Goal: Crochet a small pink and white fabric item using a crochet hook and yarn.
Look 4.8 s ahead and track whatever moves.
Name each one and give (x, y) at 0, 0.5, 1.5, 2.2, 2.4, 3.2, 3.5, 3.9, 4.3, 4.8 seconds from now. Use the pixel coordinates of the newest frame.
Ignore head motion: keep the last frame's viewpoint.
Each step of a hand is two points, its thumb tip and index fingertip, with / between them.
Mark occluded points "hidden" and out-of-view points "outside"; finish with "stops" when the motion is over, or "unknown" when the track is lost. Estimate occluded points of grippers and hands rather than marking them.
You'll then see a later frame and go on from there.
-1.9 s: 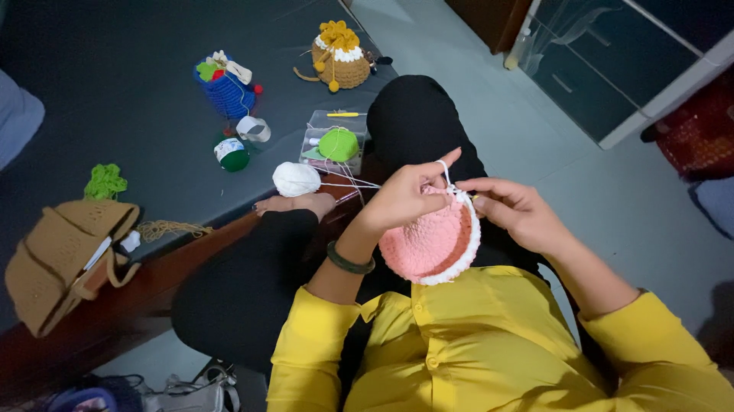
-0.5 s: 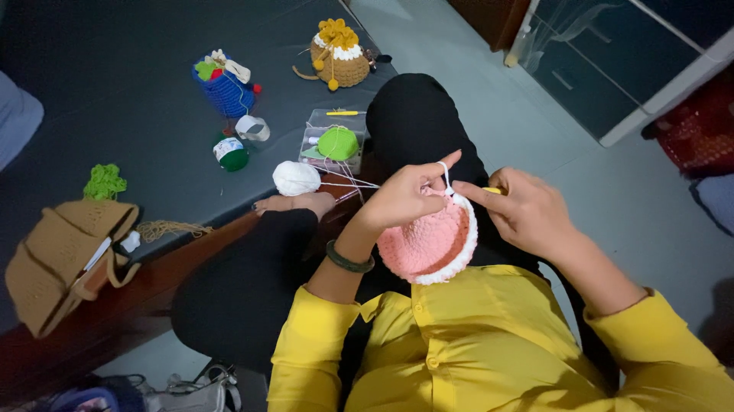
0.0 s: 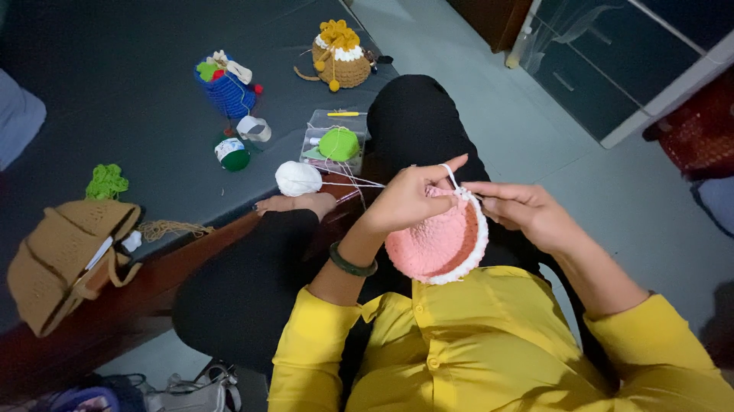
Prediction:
yellow-handled crochet hook: (479, 197) (478, 195) (484, 194) (487, 200) (486, 202) (480, 191) (477, 194) (478, 180) (482, 177) (484, 190)
left hand: (450, 205)/(466, 162) (451, 197)/(463, 161) (459, 203)/(464, 160) (457, 210)/(458, 202) (454, 213)/(457, 207) (454, 201)/(468, 173) (453, 202)/(455, 196) (456, 183)/(450, 142) (454, 187)/(456, 141) (457, 207)/(452, 200)
right hand: (484, 203)/(458, 182) (485, 202)/(464, 184) (481, 197)/(475, 188) (491, 198)/(483, 201) (490, 203)/(482, 202) (489, 198)/(468, 181) (483, 201)/(464, 185) (480, 188)/(479, 171) (491, 185)/(479, 178) (502, 193)/(485, 193)

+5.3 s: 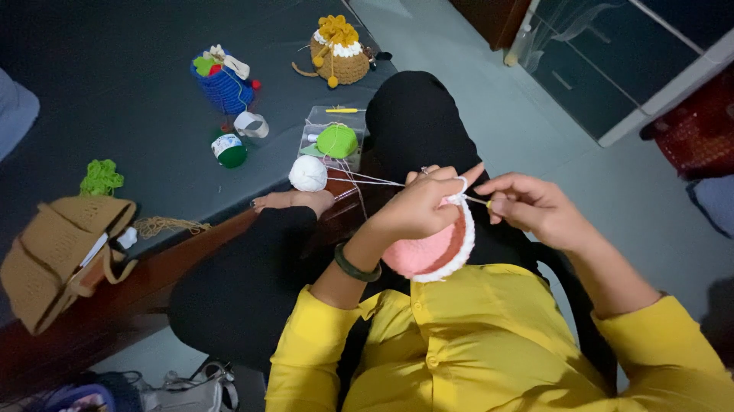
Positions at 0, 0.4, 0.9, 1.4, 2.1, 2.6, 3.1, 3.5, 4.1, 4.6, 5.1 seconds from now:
pink and white crochet piece: (434, 240) (427, 240) (427, 242) (442, 236) (430, 239) (436, 236) (440, 236) (442, 229) (435, 233) (451, 221) (453, 220)
yellow-handled crochet hook: (489, 204) (481, 193) (478, 204) (484, 193) (481, 183) (481, 191) (482, 189) (487, 180) (489, 189) (482, 181) (494, 179)
white yarn ball: (309, 173) (309, 173) (309, 173) (314, 176) (312, 173) (312, 173) (312, 173) (321, 175) (319, 175) (325, 175) (333, 184)
left hand: (451, 213)/(454, 208) (448, 214)/(449, 207) (452, 216)/(456, 212) (464, 192)/(471, 148) (455, 192)/(469, 171) (463, 195)/(468, 184) (464, 195)/(471, 176) (456, 198)/(462, 166) (454, 200)/(462, 179) (468, 182)/(463, 164) (460, 191)/(463, 154)
right hand: (499, 204)/(480, 191) (498, 194)/(479, 188) (483, 205)/(459, 187) (486, 194)/(475, 168) (499, 190)/(482, 183) (485, 195)/(466, 179) (485, 192)/(470, 175) (493, 184)/(484, 161) (502, 194)/(475, 194) (487, 177)/(475, 170) (492, 191)/(475, 174)

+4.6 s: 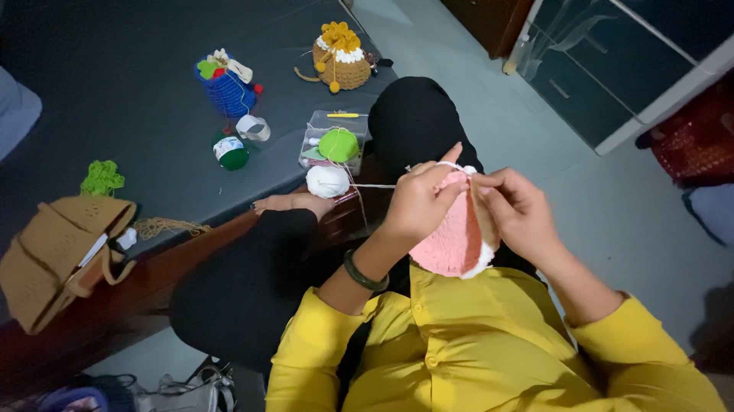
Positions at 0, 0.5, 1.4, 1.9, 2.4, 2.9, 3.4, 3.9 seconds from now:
pink and white crochet piece: (452, 227) (454, 226) (456, 230) (439, 244) (426, 254) (453, 233) (442, 238) (442, 236)
yellow-handled crochet hook: (483, 187) (496, 185) (481, 183) (473, 191) (493, 204) (481, 192) (481, 202) (478, 191)
left hand: (470, 188)/(465, 170) (462, 197)/(464, 160) (459, 185)/(467, 176) (461, 198)/(465, 149) (452, 212)/(455, 214) (469, 195)/(462, 148) (466, 207)/(472, 191) (466, 209)/(464, 188)
right hand: (488, 183)/(476, 176) (493, 196)/(477, 180) (486, 183)/(469, 171) (487, 196)/(467, 180) (500, 207)/(461, 211) (485, 197)/(481, 183) (500, 207)/(473, 196) (493, 196)/(468, 184)

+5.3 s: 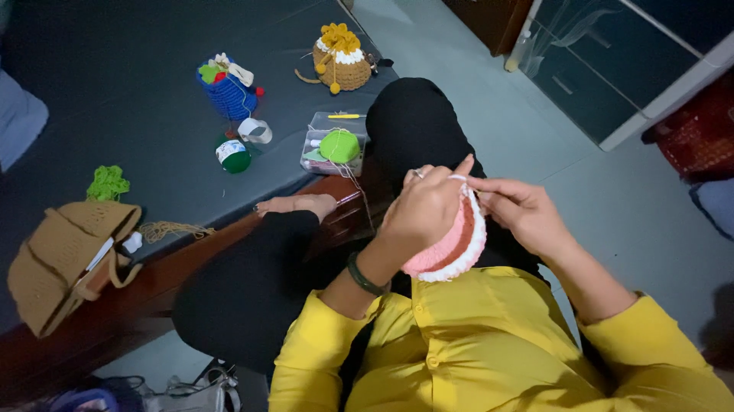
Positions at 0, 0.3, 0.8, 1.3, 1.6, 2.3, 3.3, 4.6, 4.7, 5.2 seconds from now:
pink and white crochet piece: (447, 238) (451, 230) (427, 246) (433, 249) (440, 236) (444, 229) (453, 230) (437, 223) (433, 227) (433, 231)
yellow-handled crochet hook: (478, 192) (483, 181) (487, 193) (489, 207) (481, 195) (500, 187) (484, 177) (478, 175) (472, 177) (485, 181)
left hand: (458, 194)/(470, 171) (461, 184)/(460, 154) (461, 208)/(469, 194) (459, 214)/(464, 209) (463, 198)/(466, 186) (456, 200)/(469, 164) (464, 196)/(460, 137) (451, 179)/(450, 131) (450, 183)/(454, 136) (456, 189)/(461, 163)
right hand: (490, 197)/(475, 183) (487, 185)/(483, 171) (504, 196)/(491, 199) (504, 209)/(484, 194) (488, 196)/(470, 177) (509, 192)/(478, 187) (502, 188)/(481, 178) (479, 176)/(461, 160) (488, 180)/(465, 168) (492, 190)/(471, 187)

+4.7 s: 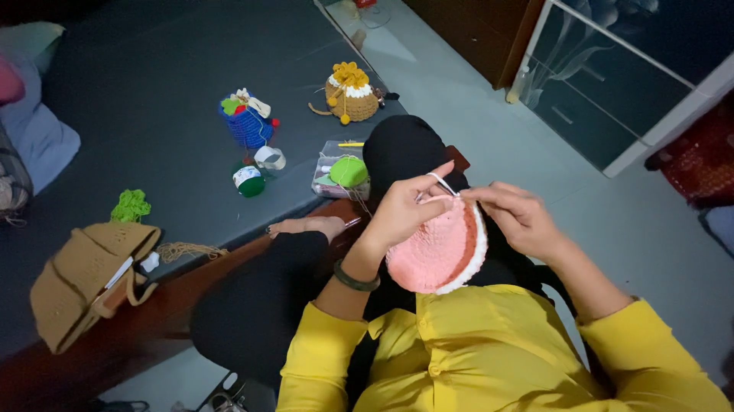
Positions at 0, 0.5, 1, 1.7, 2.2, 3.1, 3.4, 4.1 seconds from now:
yellow-handled crochet hook: (473, 199) (485, 203) (492, 204) (480, 206) (468, 205) (480, 204) (479, 202) (478, 215)
left hand: (452, 205)/(454, 161) (457, 211)/(462, 186) (460, 214)/(465, 186) (454, 222)/(460, 201) (459, 220)/(459, 204) (452, 205)/(448, 163) (450, 210)/(457, 176) (454, 214)/(463, 193)
right hand: (488, 201)/(466, 191) (493, 211)/(472, 209) (497, 210)/(480, 210) (480, 208)/(461, 192) (475, 203)/(455, 195) (479, 203)/(475, 191) (488, 205)/(478, 204) (483, 218)/(463, 202)

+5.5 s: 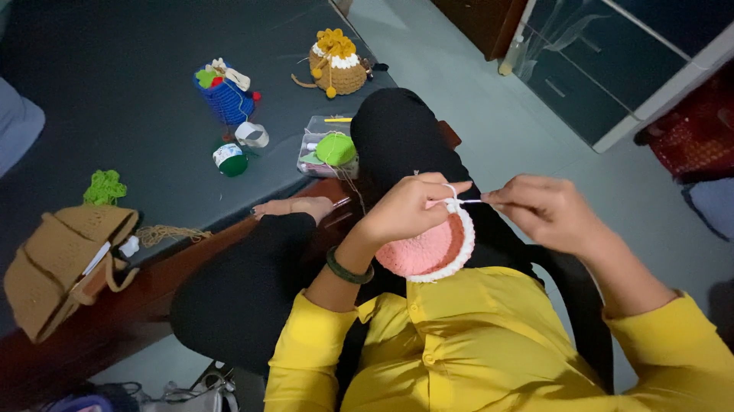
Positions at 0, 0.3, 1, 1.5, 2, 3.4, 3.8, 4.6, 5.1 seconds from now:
pink and white crochet piece: (428, 241) (433, 238) (443, 233) (440, 237) (445, 235) (451, 224) (438, 234) (437, 227) (434, 224)
yellow-handled crochet hook: (484, 201) (477, 199) (476, 181) (480, 196) (475, 194) (473, 177) (483, 182) (471, 184) (468, 174)
left hand: (445, 212)/(458, 207) (447, 205)/(454, 198) (449, 191)/(451, 154) (447, 202)/(463, 183) (455, 193)/(460, 189) (453, 185)/(452, 147) (455, 197)/(463, 189) (441, 184)/(446, 183) (450, 184)/(454, 171)
right hand: (497, 197)/(487, 201) (485, 199)/(463, 184) (494, 186)/(474, 179) (492, 200)/(474, 190) (479, 196)/(464, 171) (489, 188)/(467, 177) (510, 187)/(476, 186) (473, 184)/(455, 173) (477, 179)/(457, 164)

